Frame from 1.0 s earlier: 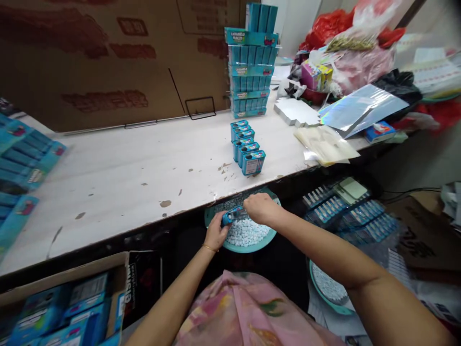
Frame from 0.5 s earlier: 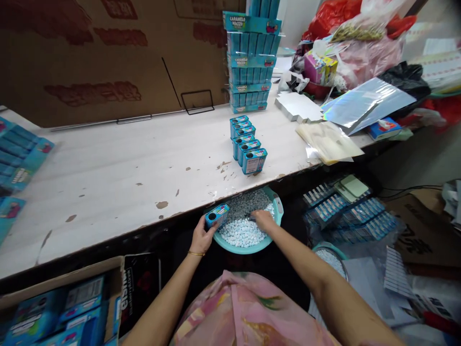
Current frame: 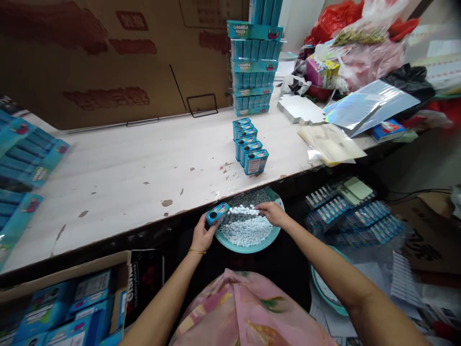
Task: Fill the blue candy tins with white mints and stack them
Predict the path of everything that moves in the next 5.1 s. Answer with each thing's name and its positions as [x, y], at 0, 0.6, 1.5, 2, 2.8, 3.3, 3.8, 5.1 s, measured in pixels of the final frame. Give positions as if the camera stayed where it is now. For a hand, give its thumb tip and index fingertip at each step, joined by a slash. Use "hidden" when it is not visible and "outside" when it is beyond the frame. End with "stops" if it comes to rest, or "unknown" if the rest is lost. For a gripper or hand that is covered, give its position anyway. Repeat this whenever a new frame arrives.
metal scoop: [246, 210] [238, 214] [246, 212] [237, 215] [282, 171] [258, 199] [250, 218] [246, 217]
blue candy tin: [218, 214] [228, 219] [216, 215] [227, 218] [256, 170] stops
blue candy tin: hidden hidden hidden hidden hidden hidden [133, 296] [232, 218]
left hand: [219, 221]/[215, 212] [228, 224]/[226, 212] [217, 223]/[213, 213] [225, 225]/[225, 214] [253, 177]/[249, 168] [131, 231]/[117, 229] [139, 291]/[137, 280] [235, 215]/[228, 211]
right hand: [260, 211]/[254, 210] [251, 211]/[249, 213] [260, 213]/[254, 213] [250, 213]/[248, 217] [285, 184]/[285, 183] [265, 211]/[266, 206] [257, 229]/[259, 224] [249, 220]/[248, 221]

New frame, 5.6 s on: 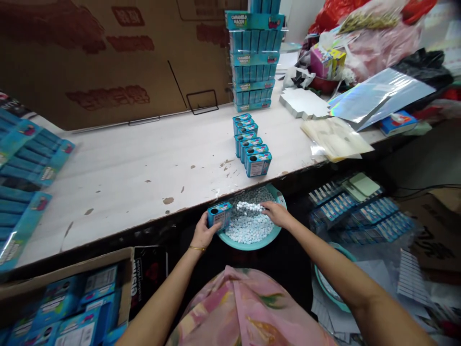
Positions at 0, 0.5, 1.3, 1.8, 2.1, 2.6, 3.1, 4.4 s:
metal scoop: [251, 207] [244, 208] [250, 213] [247, 208] [241, 211] [262, 214] [246, 209] hidden
blue candy tin: [220, 215] [232, 215] [221, 212] [226, 213] [231, 214] [226, 211] [215, 213] [219, 212]
left hand: [221, 222]/[216, 211] [232, 221]/[233, 209] [222, 217]/[216, 209] [227, 219]/[225, 208] [231, 221]/[232, 209] [226, 219]/[222, 209] [217, 220]/[210, 210] [220, 219]/[213, 210]
right hand: [262, 211]/[258, 205] [255, 209]/[254, 208] [249, 217]/[247, 214] [261, 211]/[255, 205] [252, 208]/[251, 209] [270, 216]/[268, 213] [258, 216]/[255, 210] unknown

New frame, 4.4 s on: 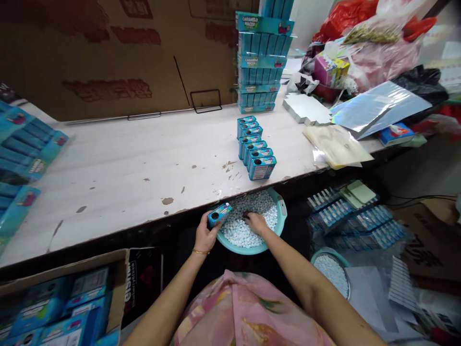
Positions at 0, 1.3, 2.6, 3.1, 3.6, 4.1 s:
metal scoop: hidden [248, 213] [241, 218] [251, 209] [248, 209] [290, 176]
blue candy tin: [220, 214] [231, 217] [228, 221] [227, 219] [234, 222] [248, 191]
left hand: [221, 222]/[214, 212] [229, 223]/[228, 212] [228, 226]/[228, 214] [225, 227]/[222, 216] [223, 230]/[230, 216] [245, 200]/[242, 187]

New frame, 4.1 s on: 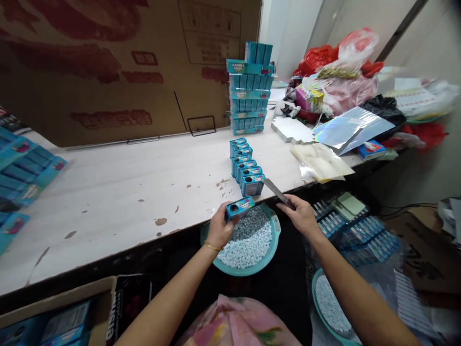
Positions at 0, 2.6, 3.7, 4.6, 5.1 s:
metal scoop: [277, 192] [265, 149] [238, 246] [251, 234] [260, 233]
blue candy tin: [253, 185] [269, 147] stops
blue candy tin: [240, 208] [271, 156] [276, 153] stops
blue candy tin: hidden hidden outside [184, 314] [192, 289]
row of blue candy tins: [243, 161] [262, 133] stops
left hand: [237, 217]/[234, 204] [255, 141]/[245, 140] outside [176, 332]/[188, 289] [184, 297]/[191, 270]
right hand: [279, 205]/[278, 199] [279, 151]/[268, 142] [240, 253]/[242, 249] [259, 240]/[256, 232] [270, 235]/[266, 229]

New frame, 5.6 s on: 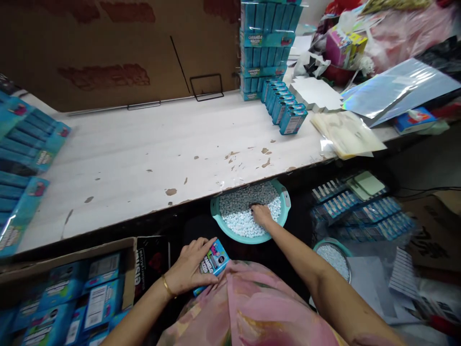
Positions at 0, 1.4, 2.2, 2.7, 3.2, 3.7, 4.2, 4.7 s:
blue candy tin: [212, 261] [241, 210] [221, 207] [220, 207] [237, 207] [226, 206] [223, 207] [236, 209]
left hand: [218, 280]/[218, 239] [242, 216]/[244, 200] [228, 211]/[220, 201] [226, 213]/[219, 199] [238, 214]/[238, 199] [230, 212]/[224, 199] [227, 214]/[222, 200] [236, 216]/[237, 201]
right hand: [254, 211]/[252, 210] [264, 203]/[262, 200] [260, 214]/[257, 211] [266, 208]/[261, 203] [258, 204]/[256, 204] [257, 213]/[254, 210] [265, 210]/[259, 205] [257, 209]/[255, 209]

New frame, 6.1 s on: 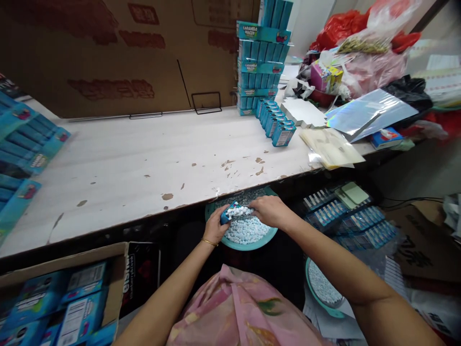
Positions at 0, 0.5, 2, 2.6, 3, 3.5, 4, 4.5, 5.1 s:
metal scoop: [241, 210] [248, 208] [243, 211] [229, 215] [287, 136] [264, 187] [249, 211] [249, 219] [247, 217]
blue candy tin: [228, 214] [227, 214] [227, 217] [236, 208] [286, 151] [289, 143] stops
blue candy tin: hidden hidden hidden hidden hidden hidden [120, 331] [112, 287] [201, 268]
left hand: [229, 220]/[229, 206] [228, 220]/[228, 206] [227, 225]/[230, 209] [244, 213]/[241, 198] [198, 204]/[191, 190] [112, 282]/[86, 281] [127, 334]/[130, 314] [85, 295]/[95, 269] [198, 290]/[206, 243]
right hand: [253, 213]/[251, 210] [263, 210]/[260, 209] [256, 213]/[254, 212] [252, 211]/[238, 197] [294, 147]/[291, 140] [272, 194]/[267, 188] [256, 218]/[255, 213] [258, 224]/[255, 219] [248, 221]/[246, 220]

